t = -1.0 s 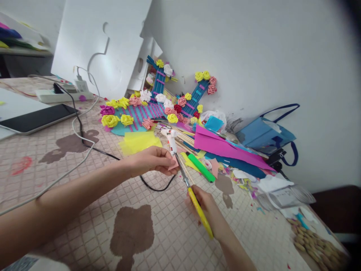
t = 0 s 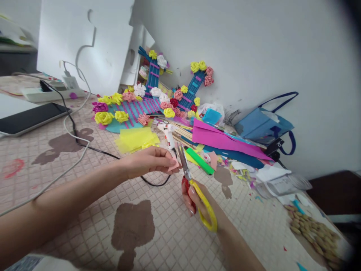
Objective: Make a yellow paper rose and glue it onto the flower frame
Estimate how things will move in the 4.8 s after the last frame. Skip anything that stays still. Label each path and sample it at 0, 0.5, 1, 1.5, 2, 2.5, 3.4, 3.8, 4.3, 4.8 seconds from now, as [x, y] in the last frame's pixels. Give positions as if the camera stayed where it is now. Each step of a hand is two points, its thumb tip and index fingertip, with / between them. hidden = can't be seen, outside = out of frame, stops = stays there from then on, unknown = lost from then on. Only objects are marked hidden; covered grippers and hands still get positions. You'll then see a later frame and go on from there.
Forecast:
scissors with yellow and red handles: [189, 181] [188, 183] [187, 183] [186, 182] [200, 171] [199, 172] [200, 172] [198, 171] [196, 171] [200, 170]
small pink paper piece: [174, 166] [171, 165] [171, 165] [171, 164] [179, 183] [179, 186] [179, 182] [180, 182] [180, 182] [180, 179]
left hand: [178, 163]/[172, 167] [176, 163]/[170, 165] [176, 163]/[170, 165] [176, 162]/[170, 164] [184, 182]/[178, 186] [183, 184]/[178, 186] [179, 184]/[180, 178] [181, 182]/[180, 173] [183, 181]/[181, 178] [185, 179]/[177, 182]
right hand: [188, 187]/[185, 194] [185, 190]/[184, 196] [182, 191]/[186, 196] [182, 190]/[186, 196] [185, 185]/[189, 181] [184, 186]/[189, 182] [186, 186]/[191, 181] [185, 181]/[189, 181] [183, 187]/[188, 182] [187, 178]/[190, 180]

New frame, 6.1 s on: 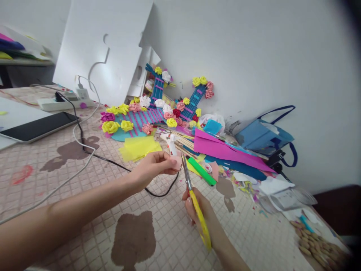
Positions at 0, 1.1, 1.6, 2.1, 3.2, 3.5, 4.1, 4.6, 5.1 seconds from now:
scissors with yellow and red handles: [191, 190] [189, 191] [189, 191] [190, 190] [191, 191] [191, 191] [191, 191] [191, 191] [201, 182]
small pink paper piece: [177, 163] [176, 162] [176, 162] [176, 161] [176, 159] [175, 159] [174, 160] [174, 160] [184, 182]
left hand: [179, 162]/[171, 165] [179, 161]/[173, 165] [178, 161]/[173, 165] [178, 159]/[172, 162] [176, 157]/[171, 160] [176, 158]/[170, 160] [176, 159]/[170, 161] [176, 158]/[170, 161] [186, 180]/[182, 186]
right hand: [181, 201]/[188, 206] [178, 202]/[186, 205] [180, 200]/[188, 205] [180, 201]/[188, 205] [186, 199]/[185, 203] [184, 199]/[187, 205] [182, 200]/[188, 205] [181, 201]/[190, 206] [184, 189]/[190, 188]

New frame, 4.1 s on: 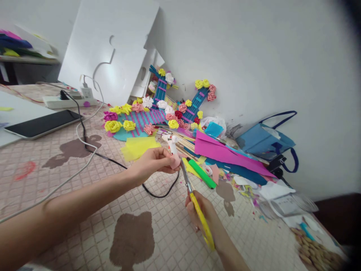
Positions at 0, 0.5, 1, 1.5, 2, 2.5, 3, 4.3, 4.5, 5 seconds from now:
scissors with yellow and red handles: [191, 193] [191, 193] [201, 184] [202, 186] [189, 193] stops
small pink paper piece: [175, 161] [176, 161] [185, 184] [180, 184] [177, 164] [176, 164] [176, 163] [176, 162] stops
left hand: [178, 160]/[172, 163] [178, 160]/[171, 162] [187, 182]/[182, 187] [187, 184]/[179, 187] [180, 164]/[177, 166] [181, 164]/[176, 167] [180, 163]/[176, 167] [179, 161]/[175, 163] [179, 160]/[174, 163] [177, 157]/[174, 161]
right hand: [183, 202]/[188, 207] [181, 203]/[190, 208] [184, 191]/[191, 190] [189, 191]/[192, 194] [179, 201]/[187, 208] stops

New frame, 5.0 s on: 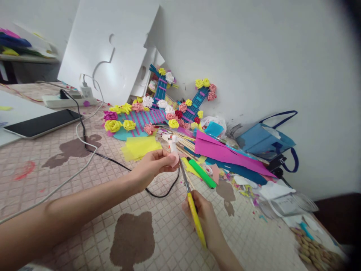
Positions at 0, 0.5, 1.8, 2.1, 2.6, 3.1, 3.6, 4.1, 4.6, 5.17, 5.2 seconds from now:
scissors with yellow and red handles: [189, 193] [191, 194] [193, 192] [189, 193] [188, 192] [188, 192] [188, 191] [188, 191] [204, 183] [200, 185] [200, 185]
small pink paper piece: [175, 160] [176, 161] [180, 168] [179, 164] [178, 162] [178, 162] [177, 161] [177, 161] [185, 186] [187, 195] [187, 195]
left hand: [178, 156]/[174, 161] [178, 159]/[174, 163] [181, 166]/[177, 169] [180, 162]/[174, 166] [180, 162]/[173, 166] [179, 161]/[173, 165] [178, 161]/[173, 166] [179, 161]/[173, 165] [188, 185]/[181, 189] [190, 195]/[191, 194] [191, 195]/[189, 195]
right hand: [180, 203]/[189, 208] [184, 200]/[185, 207] [184, 198]/[186, 205] [178, 200]/[187, 206] [178, 200]/[187, 205] [179, 199]/[187, 205] [179, 200]/[186, 205] [177, 200]/[187, 205] [188, 189]/[192, 188] [190, 198]/[188, 198] [190, 198]/[188, 199]

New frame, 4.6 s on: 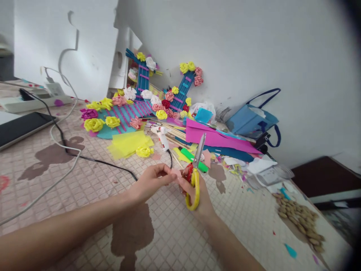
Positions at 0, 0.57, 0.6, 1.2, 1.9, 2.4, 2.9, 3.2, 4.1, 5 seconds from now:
scissors with yellow and red handles: [195, 169] [191, 172] [191, 172] [196, 174] [200, 173] [195, 173] [194, 174] [183, 178] [179, 175] [180, 176]
small pink paper piece: [176, 175] [179, 184] [179, 184] [180, 184] [180, 178] [177, 183] [171, 167] [167, 158] [162, 152] [162, 151]
left hand: [179, 175]/[173, 179] [181, 184]/[182, 182] [181, 183]/[180, 183] [180, 179]/[176, 183] [182, 179]/[179, 183] [180, 182]/[174, 188] [174, 164]/[170, 170] [168, 153]/[165, 158] [163, 147]/[160, 153] [163, 147]/[161, 153]
right hand: [179, 178]/[184, 176] [182, 186]/[181, 186] [182, 186]/[180, 186] [182, 181]/[187, 179] [185, 177]/[188, 179] [182, 179]/[186, 178] [187, 177]/[183, 181] [174, 186]/[181, 189] [171, 184]/[179, 187] [171, 185]/[182, 188]

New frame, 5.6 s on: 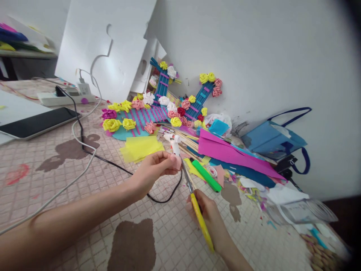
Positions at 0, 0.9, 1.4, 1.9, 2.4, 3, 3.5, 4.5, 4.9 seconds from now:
scissors with yellow and red handles: [192, 194] [193, 196] [194, 196] [195, 197] [195, 197] [205, 187] [209, 186] [192, 197] [192, 196]
small pink paper piece: [177, 163] [177, 164] [177, 164] [177, 165] [178, 166] [185, 187] [187, 190] [179, 165] [179, 165]
left hand: [178, 158]/[176, 165] [179, 158]/[174, 164] [180, 160]/[175, 164] [180, 160]/[175, 165] [180, 161]/[176, 167] [187, 180]/[184, 188] [188, 186]/[182, 189] [180, 161]/[174, 165] [178, 160]/[174, 164]
right hand: [182, 204]/[191, 208] [186, 203]/[187, 209] [188, 203]/[192, 210] [187, 204]/[193, 211] [188, 206]/[195, 214] [186, 196]/[191, 193] [192, 194]/[196, 196] [183, 206]/[190, 211] [181, 206]/[190, 211]

